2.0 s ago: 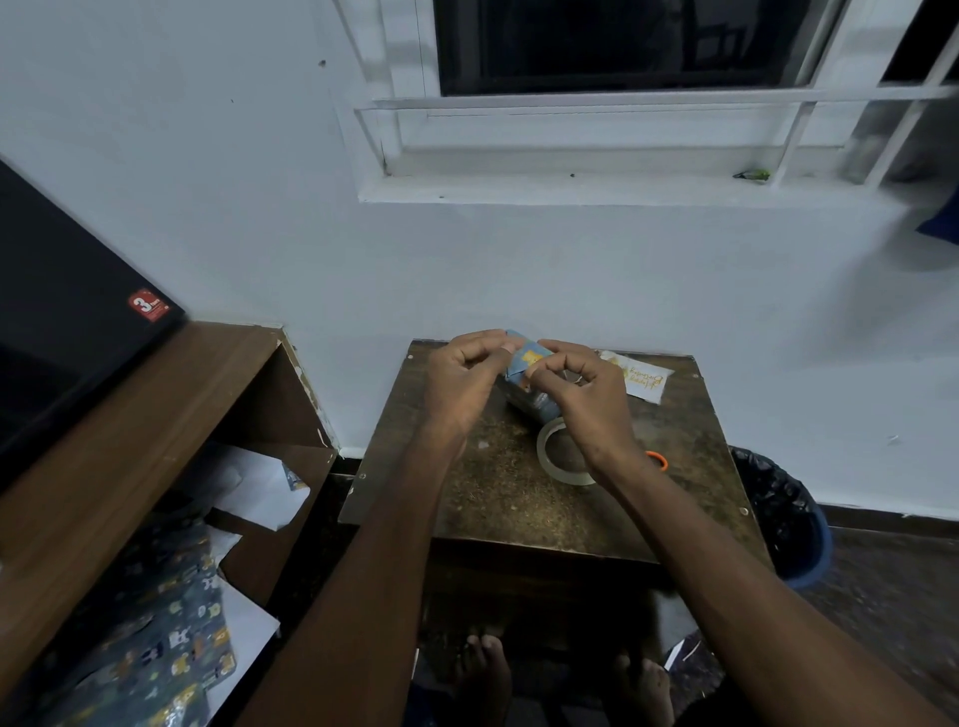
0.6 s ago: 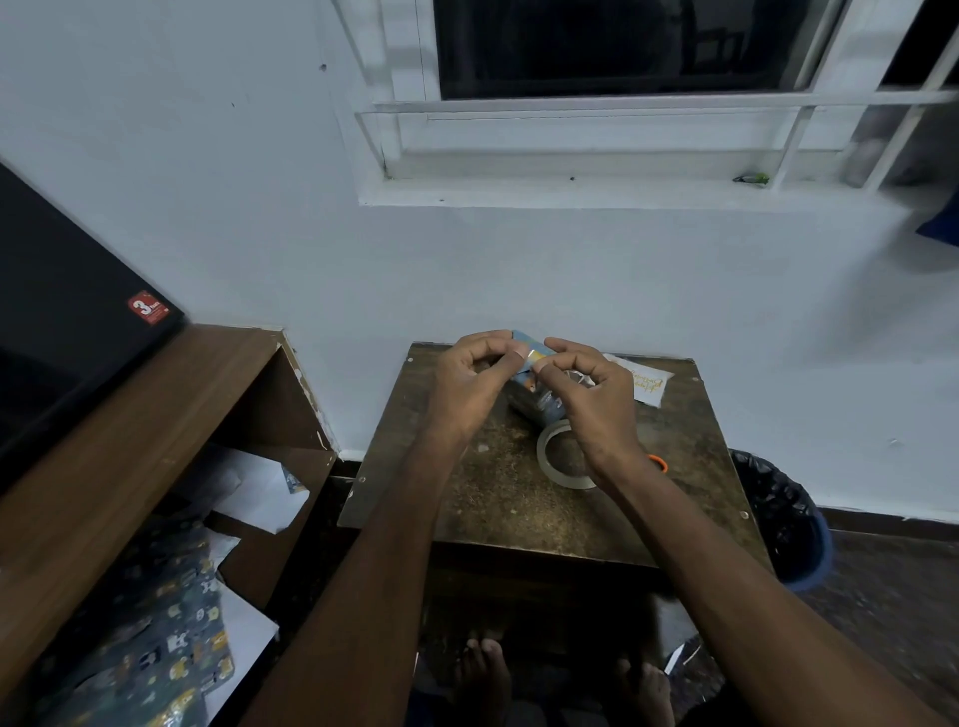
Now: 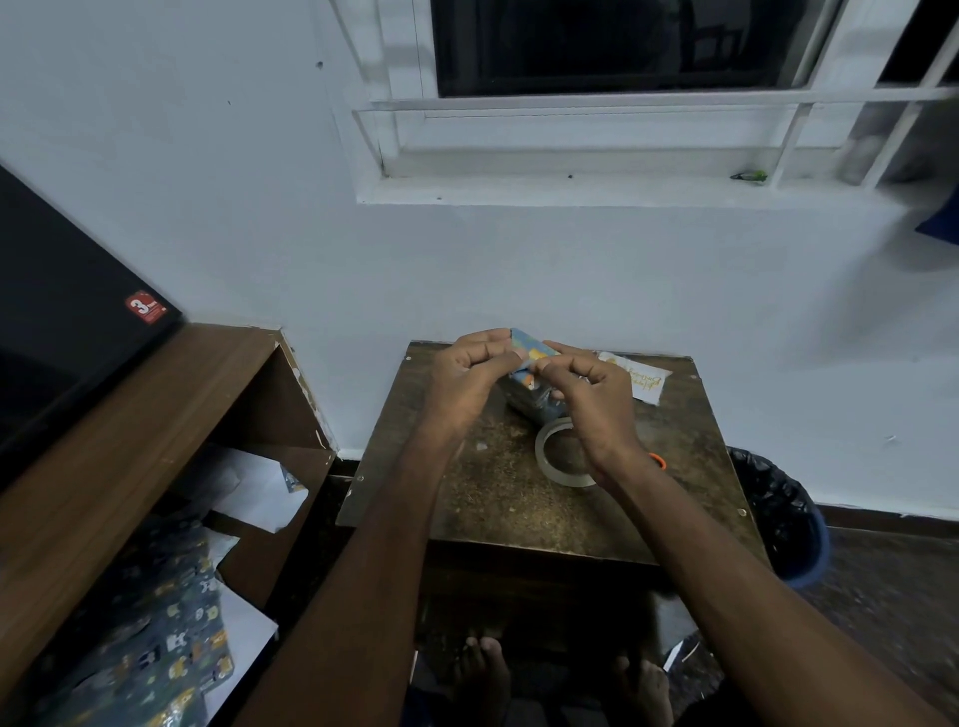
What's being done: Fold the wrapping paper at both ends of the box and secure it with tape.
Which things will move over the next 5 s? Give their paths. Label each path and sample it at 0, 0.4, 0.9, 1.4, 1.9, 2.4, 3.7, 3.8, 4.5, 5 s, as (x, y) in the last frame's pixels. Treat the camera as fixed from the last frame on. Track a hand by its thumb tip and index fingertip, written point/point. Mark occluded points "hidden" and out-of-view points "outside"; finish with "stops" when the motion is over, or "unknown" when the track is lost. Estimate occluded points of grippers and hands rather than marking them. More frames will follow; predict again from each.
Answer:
box wrapped in blue patterned paper: (529, 378) (526, 379) (521, 381) (523, 377) (526, 376) (532, 375) (505, 428) stops
roll of clear tape: (566, 453) (566, 453) (566, 453) (566, 453) (566, 453) (566, 453) (585, 424) (590, 424) (578, 441) (593, 462)
left hand: (518, 354)/(522, 347) (516, 358)/(519, 350) (511, 361)/(513, 359) (510, 363)/(509, 358) (512, 368)/(510, 359) (497, 359)/(503, 329) (564, 393)/(578, 389) (572, 388)/(585, 389) (579, 388)/(587, 388) (591, 410)/(591, 386)
right hand: (544, 366)/(536, 374) (541, 378)/(531, 355) (536, 375)/(529, 361) (520, 377)/(527, 373) (524, 379)/(538, 382) (529, 402)/(554, 371) (616, 428)/(603, 428) (614, 422)/(605, 425) (591, 420)/(611, 430) (597, 429)/(582, 440)

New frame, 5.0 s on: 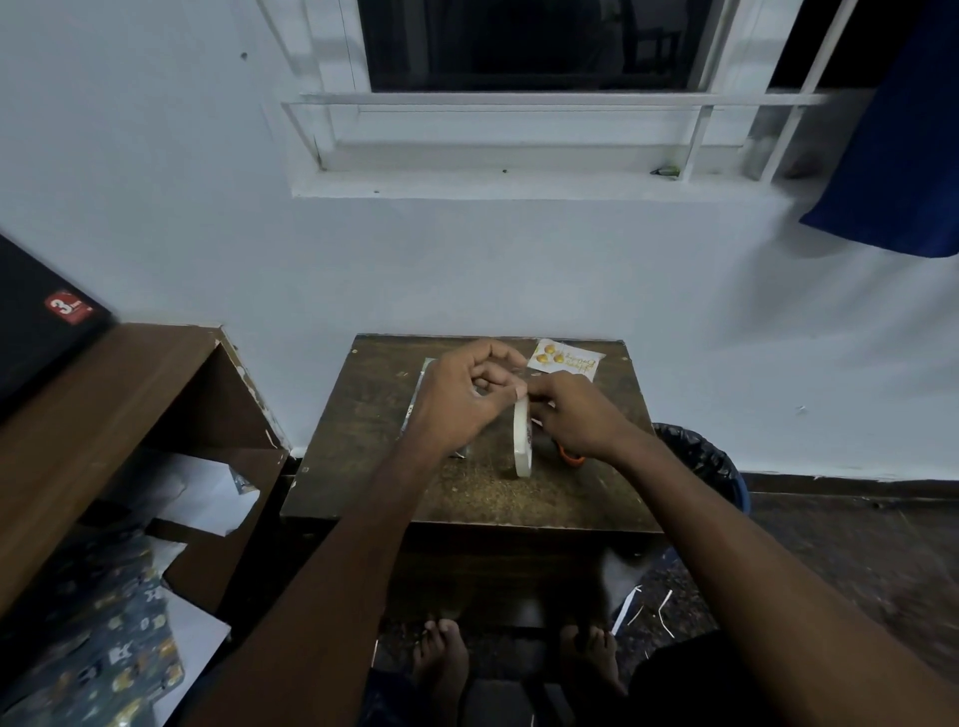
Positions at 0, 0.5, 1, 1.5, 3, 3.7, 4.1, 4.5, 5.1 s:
roll of clear tape: (521, 436) (517, 429) (520, 427) (519, 427) (518, 423) (514, 425) (512, 431) (510, 432) (517, 389)
orange-handled scissors: (568, 453) (558, 438) (566, 394) (571, 399) (556, 387) (565, 407) (554, 441) stops
left hand: (521, 390)/(520, 367) (494, 376)/(523, 363) (484, 373)/(523, 361) (481, 371)/(520, 359) (486, 366)/(522, 356) (517, 387)/(494, 326) (517, 387)/(503, 331) (517, 376)/(493, 321) (511, 356)/(467, 316)
right hand: (530, 408)/(517, 419) (571, 429)/(578, 420) (586, 412)/(568, 397) (585, 426)/(579, 399) (577, 406)/(551, 383) (579, 415)/(576, 407) (547, 422)/(542, 384) (518, 405)/(521, 419) (515, 390)/(511, 375)

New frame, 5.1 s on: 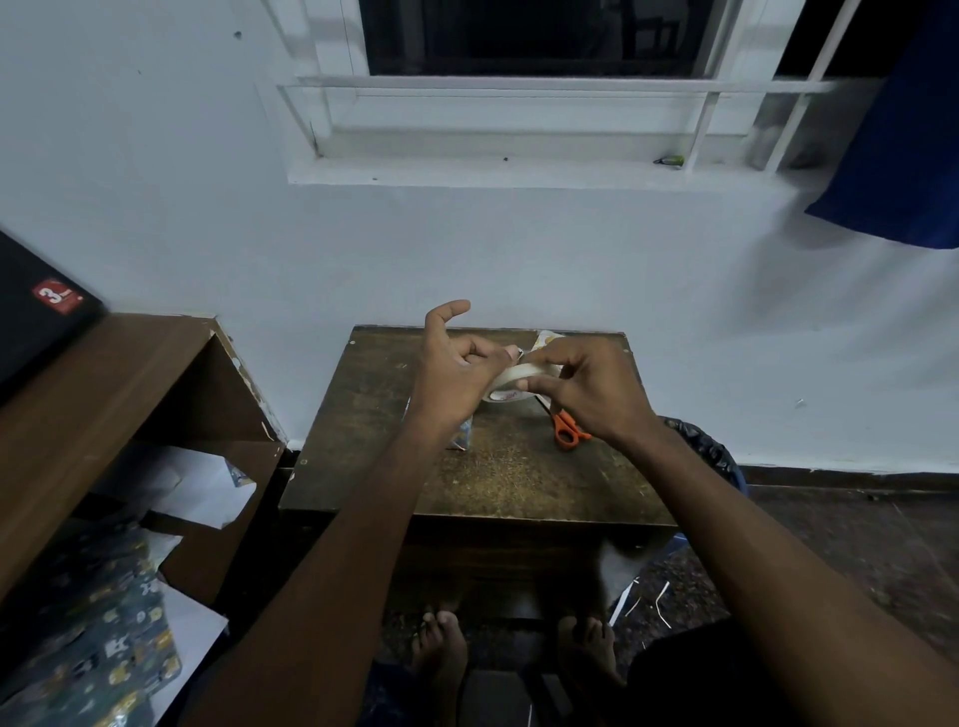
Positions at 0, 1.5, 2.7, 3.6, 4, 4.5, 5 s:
box wrapped in blue patterned paper: (457, 432) (447, 375) (433, 394) stops
roll of clear tape: (520, 381) (517, 423) stops
left hand: (514, 348)/(469, 307) (428, 339)/(405, 288) (431, 344)/(453, 343) (433, 346)/(453, 343) (442, 356)/(454, 344) (433, 349)/(453, 344) (446, 351)/(451, 345)
right hand: (517, 382)/(514, 367) (475, 367)/(474, 372) (479, 367)/(452, 349) (474, 374)/(451, 349) (471, 382)/(454, 349) (458, 372)/(454, 354) (458, 371)/(458, 382)

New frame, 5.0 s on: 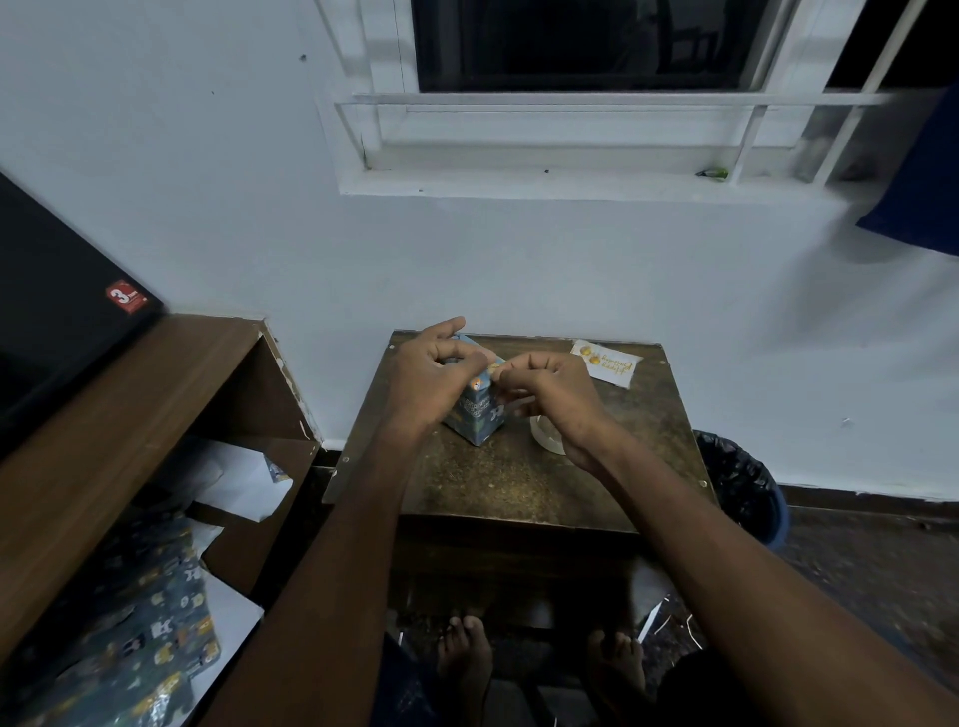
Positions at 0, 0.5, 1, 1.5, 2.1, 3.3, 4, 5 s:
box wrapped in blue patterned paper: (475, 399) (480, 398) (488, 400) (489, 399) (493, 415) (455, 377) stops
roll of clear tape: (556, 427) (556, 427) (556, 427) (556, 427) (563, 427) (570, 398) (581, 431) (563, 427)
orange-handled scissors: (602, 441) (602, 441) (602, 441) (602, 441) (602, 441) (602, 441) (602, 441) (603, 396)
left hand: (487, 356)/(493, 351) (491, 360)/(495, 353) (502, 363)/(489, 333) (484, 351)/(482, 333) (499, 352)/(507, 341) (573, 366)/(564, 364) (577, 389)/(573, 370) (535, 388)/(563, 366)
right hand: (499, 376)/(498, 387) (501, 377)/(500, 382) (512, 382)/(509, 383) (496, 379)/(513, 401) (555, 419)/(545, 417) (567, 409)/(565, 388) (580, 408)/(569, 394) (626, 416)/(602, 399)

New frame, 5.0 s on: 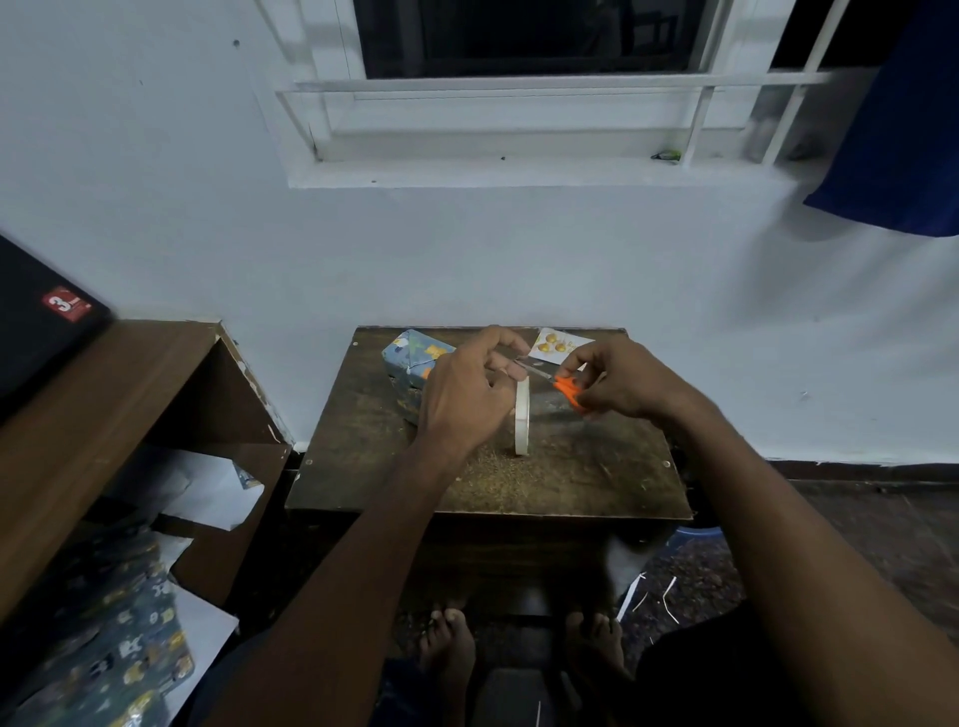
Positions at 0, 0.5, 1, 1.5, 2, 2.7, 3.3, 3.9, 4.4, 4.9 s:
box wrapped in blue patterned paper: (414, 375) (414, 375) (414, 375) (414, 375) (414, 375) (414, 375) (414, 375) (414, 375) (414, 375) (441, 382)
roll of clear tape: (521, 417) (517, 414) (517, 413) (519, 414) (519, 415) (517, 420) (526, 423) (538, 373) (526, 393) (511, 407)
orange-handled scissors: (560, 384) (561, 382) (554, 373) (553, 373) (553, 379) (568, 404) (546, 426) stops
left hand: (495, 379)/(522, 355) (485, 377)/(515, 352) (486, 373)/(520, 352) (486, 373)/(519, 350) (492, 374)/(519, 335) (520, 378)/(505, 310) (531, 376)/(509, 303) (513, 351)/(472, 297) (496, 363)/(477, 282) (454, 353)/(423, 285)
right hand: (589, 402)/(564, 387) (574, 418)/(559, 383) (573, 402)/(551, 371) (573, 397)/(550, 369) (571, 401)/(549, 373) (572, 407)/(570, 400) (532, 391)/(517, 387) (521, 385)/(523, 368) (525, 406)/(520, 404) (464, 409)/(473, 358)

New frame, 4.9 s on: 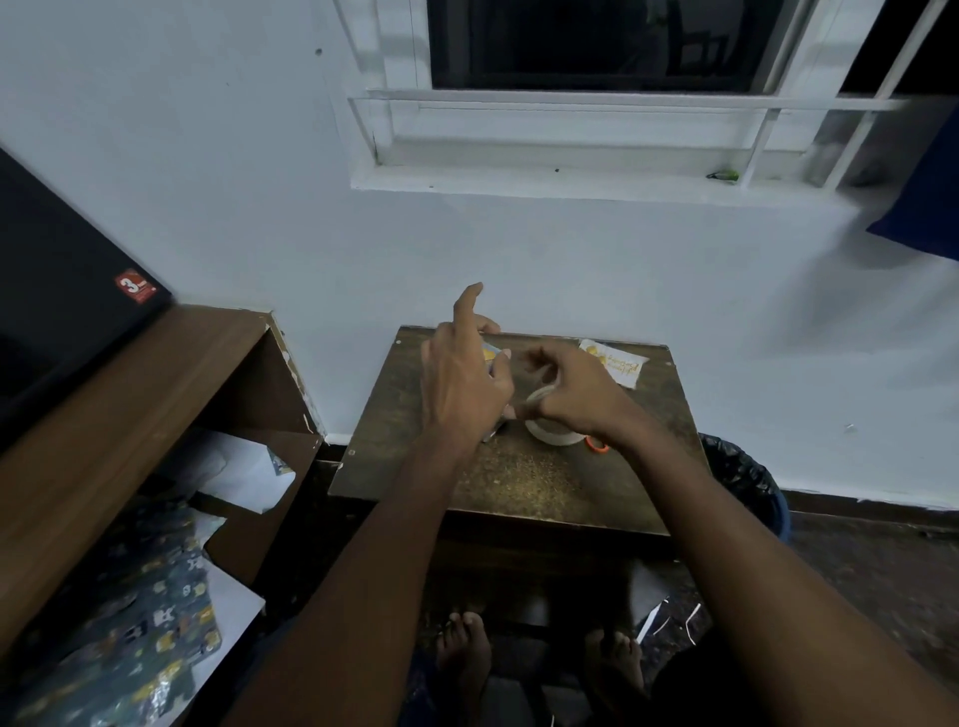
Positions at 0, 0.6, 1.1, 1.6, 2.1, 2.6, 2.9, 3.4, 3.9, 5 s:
left hand: (503, 357)/(478, 289) (454, 346)/(414, 304) (477, 360)/(438, 300) (453, 354)/(474, 344) (456, 351)/(478, 356) (455, 350)/(475, 356) (471, 357)/(472, 353) (453, 349)/(475, 352) (468, 336)/(470, 331) (520, 399)/(479, 329)
right hand: (509, 413)/(519, 364) (487, 386)/(482, 334) (532, 384)/(482, 333) (521, 388)/(492, 354) (517, 391)/(490, 355) (517, 399)/(478, 364) (515, 397)/(478, 371) (543, 379)/(513, 326) (529, 354)/(527, 353) (521, 346)/(507, 357)

